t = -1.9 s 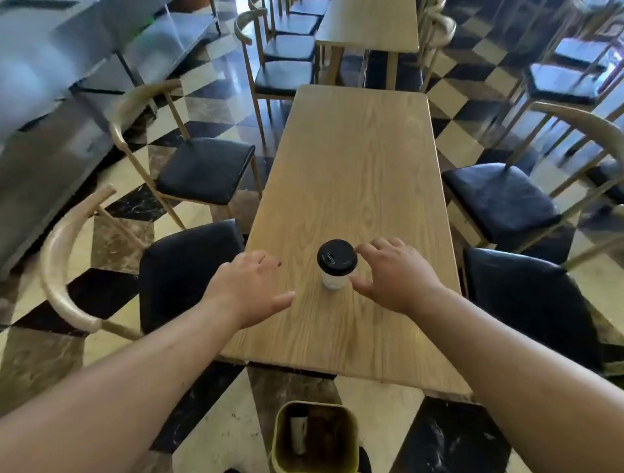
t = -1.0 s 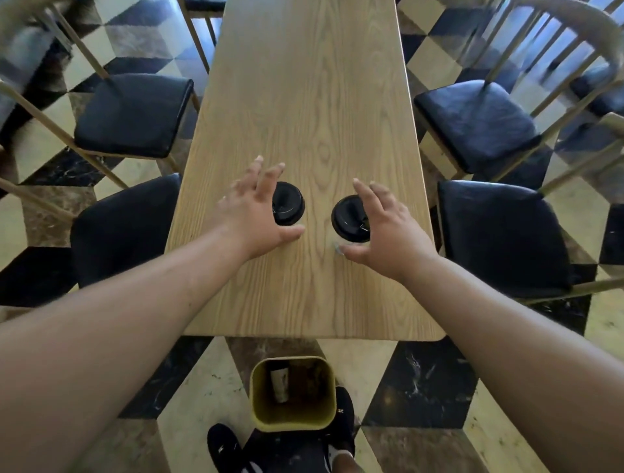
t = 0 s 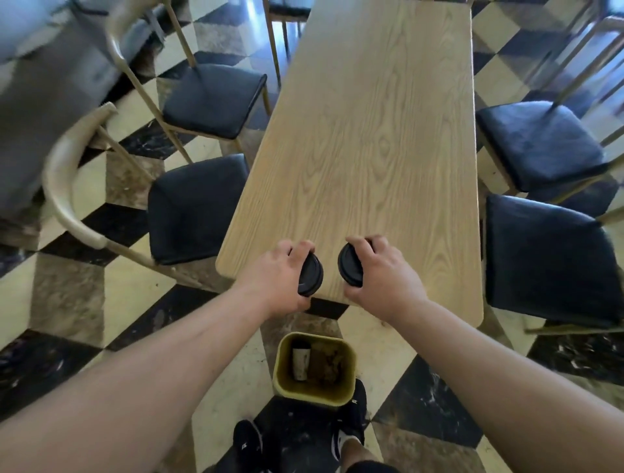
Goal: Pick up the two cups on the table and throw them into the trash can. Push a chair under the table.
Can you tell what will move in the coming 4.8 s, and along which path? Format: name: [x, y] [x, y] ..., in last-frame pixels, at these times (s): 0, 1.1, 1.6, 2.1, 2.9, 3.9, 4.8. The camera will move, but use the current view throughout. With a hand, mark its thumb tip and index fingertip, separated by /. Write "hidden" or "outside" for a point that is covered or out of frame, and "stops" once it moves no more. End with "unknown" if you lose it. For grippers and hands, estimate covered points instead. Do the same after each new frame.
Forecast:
white paper cup with black lid: [310, 275] [253, 414] [274, 419] [274, 419] hidden hidden hidden
white paper cup with black lid: [350, 265] [305, 419] [307, 430] [307, 430] hidden hidden hidden
left hand: [307, 298]/[308, 242] [273, 417]/[277, 349] [295, 394]/[292, 333] [213, 323]/[202, 259] outside outside outside
right hand: [344, 283]/[352, 233] [305, 417]/[331, 359] [320, 399]/[345, 344] [282, 308]/[296, 248] outside outside outside

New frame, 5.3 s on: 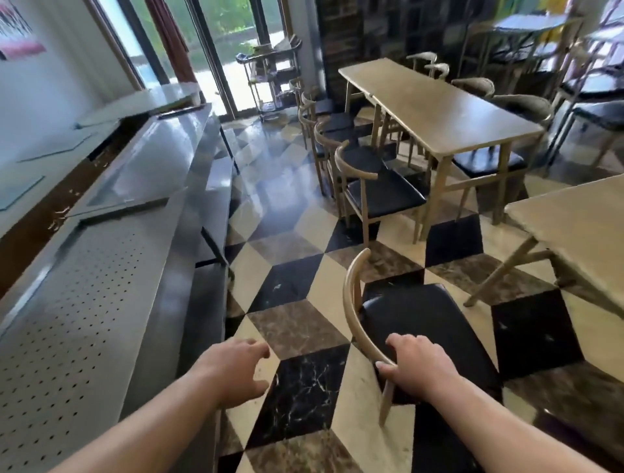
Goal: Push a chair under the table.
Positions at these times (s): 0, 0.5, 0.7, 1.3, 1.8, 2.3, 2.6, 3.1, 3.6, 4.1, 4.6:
wooden chair with black seat: [419, 322] [419, 322] [419, 322] [405, 337] [417, 340] [453, 331] [479, 328] [515, 323] [528, 325] stops
left hand: [274, 381]/[273, 349] [344, 261]/[352, 243] [357, 254]/[369, 242] [338, 288]/[356, 286] [355, 289]/[362, 289] [397, 279]/[406, 279] [427, 276]/[435, 276] [467, 274]/[473, 270] [499, 267]/[504, 264] stops
right hand: [375, 363]/[386, 352] [403, 279]/[416, 272] [424, 282]/[436, 281] [357, 324]/[379, 332] [370, 345]/[378, 344] [422, 330]/[431, 330] [458, 324]/[470, 326] [507, 321]/[520, 321] [544, 315]/[558, 316] [555, 321]/[556, 317] [547, 320]/[551, 318]

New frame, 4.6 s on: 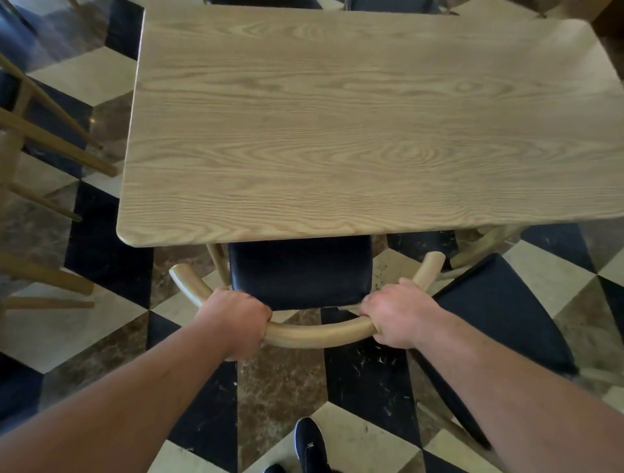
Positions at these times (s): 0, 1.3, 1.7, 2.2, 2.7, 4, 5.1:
wooden chair with black seat: [300, 279] [316, 265] [316, 265] [316, 265] [316, 265] [316, 265] [327, 276]
wooden chair with black seat: [507, 317] [507, 317] [507, 317] [487, 352] [465, 343] [455, 263] [468, 264]
left hand: [254, 332]/[258, 331] [463, 440]/[453, 393] outside outside outside [507, 314]/[502, 306] [418, 301]/[404, 277]
right hand: [372, 334]/[368, 324] [510, 465]/[488, 434] outside outside outside [587, 322]/[591, 310] [480, 304]/[492, 294]

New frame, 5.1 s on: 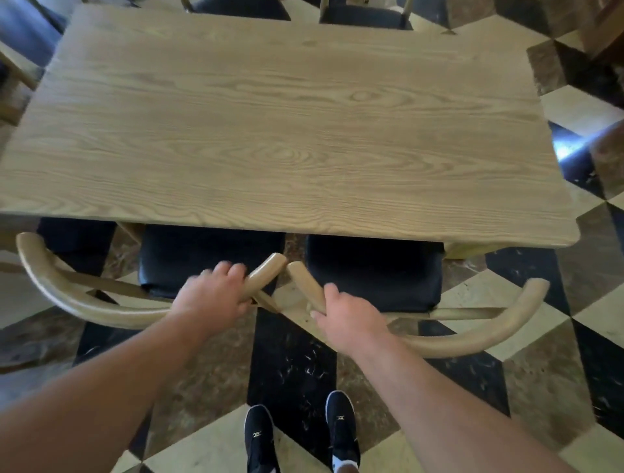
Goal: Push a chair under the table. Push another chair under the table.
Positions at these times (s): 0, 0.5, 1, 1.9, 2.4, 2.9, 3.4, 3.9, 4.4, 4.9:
wooden chair with black seat: [190, 265] [191, 265] [191, 267] [176, 235] stops
wooden chair with black seat: [382, 280] [373, 276] [374, 277] [445, 295] stops
left hand: [251, 299]/[246, 273] [251, 298]/[245, 285] [246, 306]/[243, 293] [542, 295]/[507, 232] outside outside outside outside outside outside
right hand: [311, 310]/[329, 303] [312, 304]/[329, 299] [314, 304]/[331, 301] outside outside outside outside outside outside outside

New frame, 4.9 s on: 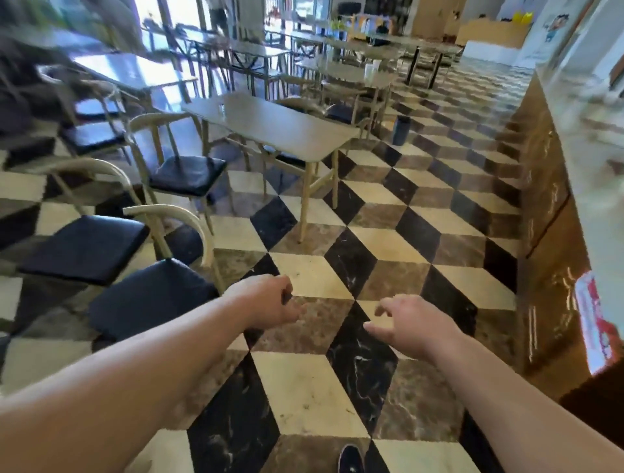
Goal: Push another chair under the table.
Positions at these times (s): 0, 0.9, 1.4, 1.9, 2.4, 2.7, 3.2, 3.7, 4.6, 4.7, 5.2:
wooden chair with black seat: [156, 293] [156, 293] [156, 293] [156, 293] [156, 293] [156, 293] [163, 285] [157, 289] [85, 350] [76, 356] [52, 378]
left hand: [301, 311]/[290, 289] [230, 189]/[212, 187] [194, 171]/[178, 174] [174, 174]/[155, 184] [165, 215]/[158, 231] [182, 209]/[187, 235] [209, 231]/[209, 236] [203, 234]/[202, 240] [129, 287]/[126, 296] [121, 294]/[116, 300] [79, 326]/[74, 330]
right hand: [358, 322]/[372, 310] [260, 164]/[256, 154] [217, 144]/[209, 138] [177, 137]/[158, 136] [154, 175]/[144, 181] [166, 199]/[152, 209] [173, 212]/[173, 214] [166, 214]/[166, 216] [98, 262]/[88, 268] [89, 267]/[80, 273] [44, 295]/[40, 300]

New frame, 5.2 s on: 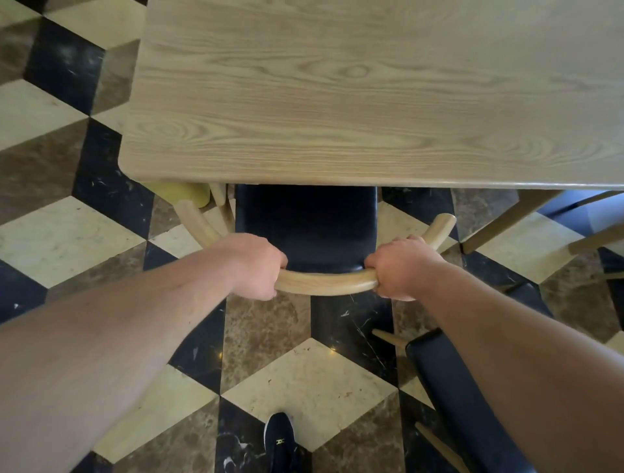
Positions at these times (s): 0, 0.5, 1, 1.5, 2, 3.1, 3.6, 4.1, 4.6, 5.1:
wooden chair with black seat: [306, 236] [307, 237] [310, 236] [337, 233] [337, 233] [337, 233] [337, 233] [337, 233] [337, 233] [321, 235]
wooden chair with black seat: [468, 390] [468, 390] [468, 390] [468, 390] [468, 390] [536, 341] [523, 258] [519, 232] stops
left hand: [274, 286]/[271, 278] [275, 287]/[274, 278] [276, 292]/[273, 283] [385, 354]/[382, 320] outside outside/[546, 435] [536, 337]/[527, 318] [518, 273]/[514, 267] [528, 274]/[511, 266] [435, 256]/[414, 229]
right hand: [375, 283]/[372, 275] [383, 282]/[376, 281] [386, 283]/[378, 282] [449, 362]/[449, 316] outside outside [622, 349]/[609, 333] [604, 279]/[596, 279] [603, 285]/[590, 281] [486, 248]/[492, 238]

